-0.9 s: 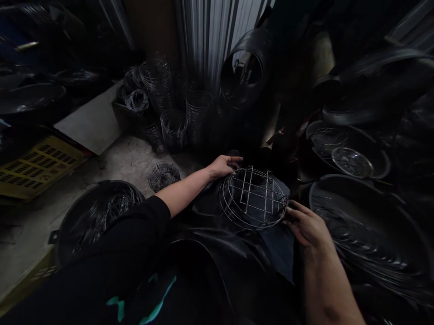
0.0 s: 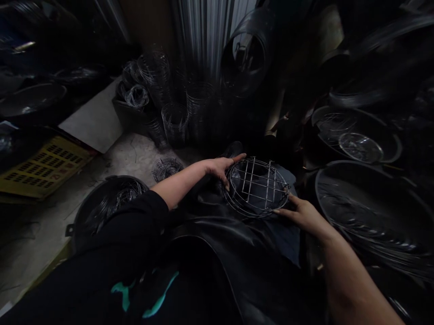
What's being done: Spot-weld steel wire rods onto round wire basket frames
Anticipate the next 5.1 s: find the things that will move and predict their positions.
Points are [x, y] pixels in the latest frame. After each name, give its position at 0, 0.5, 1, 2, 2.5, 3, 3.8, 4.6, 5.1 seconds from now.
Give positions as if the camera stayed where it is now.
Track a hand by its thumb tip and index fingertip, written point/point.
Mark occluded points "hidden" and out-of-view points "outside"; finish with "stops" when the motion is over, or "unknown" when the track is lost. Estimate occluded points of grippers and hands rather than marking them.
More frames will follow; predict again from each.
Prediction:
wire ring with two crossbars: hidden hidden hidden hidden [237, 132] [259, 167] [266, 174] [263, 181] [262, 181]
left hand: [225, 186]/[244, 152] [229, 164]/[236, 150] [240, 162]/[251, 145] [229, 181]/[244, 146] [206, 122]/[203, 105] [231, 146]/[234, 133] [244, 156]/[253, 142] [243, 164]/[249, 146] [244, 164]/[248, 148]
right hand: [275, 208]/[275, 194] [292, 201]/[291, 192] [288, 194]/[291, 184] [279, 200]/[288, 189] [277, 169]/[278, 161] [288, 178]/[289, 168] [288, 181]/[295, 172] [287, 182]/[291, 176] [286, 186]/[291, 179]

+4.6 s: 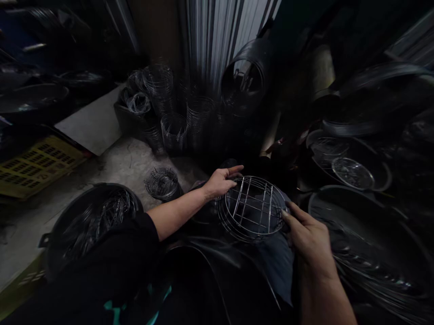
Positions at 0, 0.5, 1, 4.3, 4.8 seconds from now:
left hand: [236, 186]/[244, 167] [237, 186]/[243, 170] [239, 190]/[243, 173] [235, 208]/[241, 179] [238, 212]/[240, 181]
right hand: [280, 210]/[285, 202] [279, 214]/[284, 205] [276, 220]/[283, 206] unknown

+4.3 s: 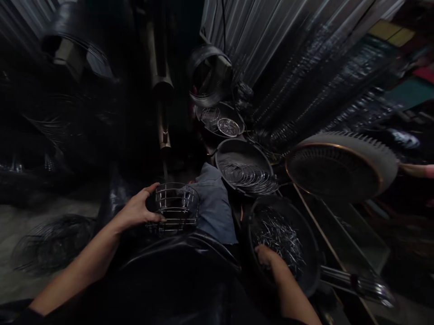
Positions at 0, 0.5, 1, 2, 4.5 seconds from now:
round wire basket frame: [176, 207] [174, 208] [167, 173] [166, 159] [164, 141]
bunch of short steel rods: hidden [238, 209] hidden hidden [183, 168]
left hand: [164, 215]/[158, 183] [168, 216]/[158, 185] [162, 188]/[145, 154] [168, 177]/[149, 146] [164, 155]/[136, 124]

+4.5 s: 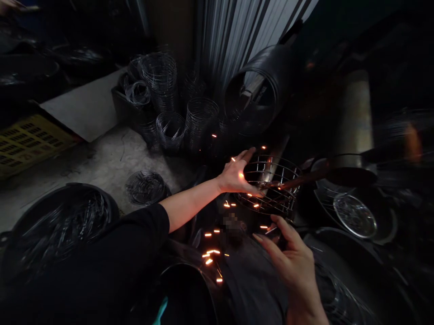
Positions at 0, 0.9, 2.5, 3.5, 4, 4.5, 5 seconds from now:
round wire basket frame: [270, 185] [252, 215] [270, 184] [253, 217] [269, 202] [270, 194] [271, 184]
bunch of short steel rods: [271, 230] hidden [284, 215] hidden hidden [267, 195] [274, 198]
left hand: [260, 198]/[254, 150] [236, 223]/[243, 183] [256, 193]/[252, 153] [240, 224]/[246, 182] [250, 208]/[255, 170] [256, 199]/[257, 163] [259, 192]/[257, 153]
right hand: [262, 232]/[271, 217] [256, 237]/[249, 222] [286, 216]/[290, 204] [254, 237]/[250, 223] [271, 216]/[264, 208] [275, 201]/[269, 196] [279, 219]/[278, 206]

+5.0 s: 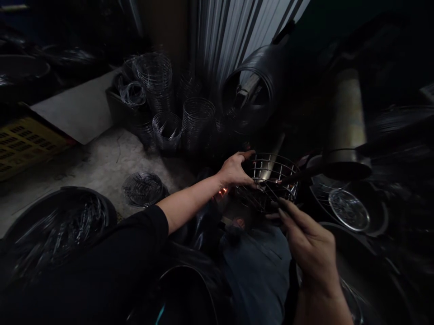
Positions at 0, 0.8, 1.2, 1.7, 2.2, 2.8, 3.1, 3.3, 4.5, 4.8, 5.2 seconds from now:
round wire basket frame: [269, 181] [244, 210] [250, 214] [260, 206] [266, 194] [267, 188] [265, 186] [270, 181] [251, 212] [253, 214] [259, 210]
bunch of short steel rods: [273, 195] [229, 240] hidden hidden hidden hidden hidden [279, 204] hidden hidden hidden
left hand: [258, 189]/[254, 151] [222, 223]/[234, 175] [238, 227]/[245, 182] [246, 219]/[251, 176] [248, 206]/[255, 165] [253, 196]/[259, 159] [256, 196]/[258, 157] [259, 189]/[258, 152] [240, 222]/[247, 181] [244, 227]/[251, 185] [249, 220]/[252, 179]
right hand: [278, 216]/[276, 202] [237, 245]/[229, 239] [252, 234]/[247, 222] [262, 225]/[254, 217] [270, 209]/[262, 203] [272, 196]/[267, 191] [280, 200]/[279, 188] [284, 215]/[289, 202] [261, 237]/[252, 222] [257, 235]/[249, 226] [261, 229]/[252, 219]

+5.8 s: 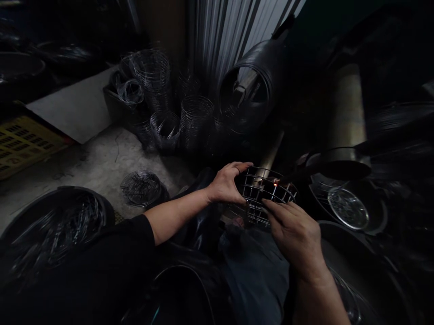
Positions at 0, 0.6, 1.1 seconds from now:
round wire basket frame: [265, 194] [267, 182] [263, 182]
left hand: [254, 207]/[255, 165] [259, 190]/[255, 152] [243, 196]/[236, 160]

